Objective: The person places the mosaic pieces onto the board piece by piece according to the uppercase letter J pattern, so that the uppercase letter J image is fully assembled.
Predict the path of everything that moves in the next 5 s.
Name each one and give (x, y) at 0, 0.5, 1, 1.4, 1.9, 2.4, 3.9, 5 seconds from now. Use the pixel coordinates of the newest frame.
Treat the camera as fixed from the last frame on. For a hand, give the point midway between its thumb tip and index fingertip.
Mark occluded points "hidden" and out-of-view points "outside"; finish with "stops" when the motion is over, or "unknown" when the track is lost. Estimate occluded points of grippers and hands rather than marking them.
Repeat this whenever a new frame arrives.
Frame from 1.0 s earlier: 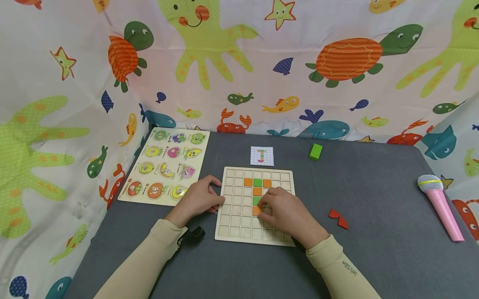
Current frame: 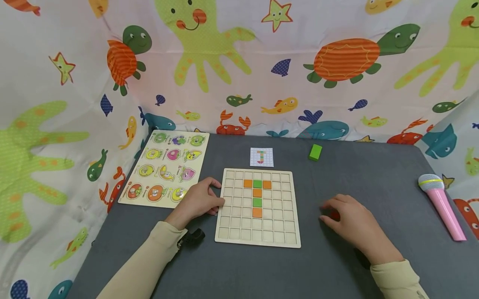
red quarter-circle mosaic piece: (333, 214) (334, 214) (329, 213) (305, 210) (275, 210) (260, 218) (256, 222) (256, 223)
right hand: (321, 214) (332, 216) (329, 215) (306, 211) (275, 212) (260, 220) (257, 222) (260, 220)

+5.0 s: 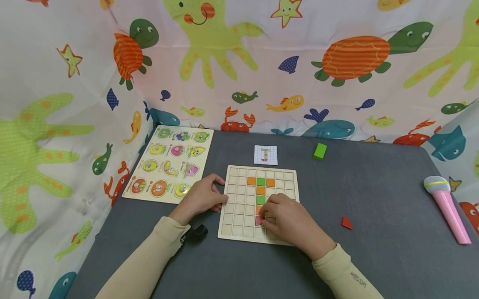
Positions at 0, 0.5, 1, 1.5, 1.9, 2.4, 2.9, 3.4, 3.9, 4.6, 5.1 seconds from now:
red quarter-circle mosaic piece: (347, 223) (347, 223) (347, 223) (348, 223) (339, 216) (328, 213) (290, 205) (255, 213) (249, 218) (249, 219) hidden
right hand: (264, 218) (305, 219) (340, 228) (350, 235) (341, 222) (329, 217) (292, 208) (258, 216) (253, 219) (253, 220) unknown

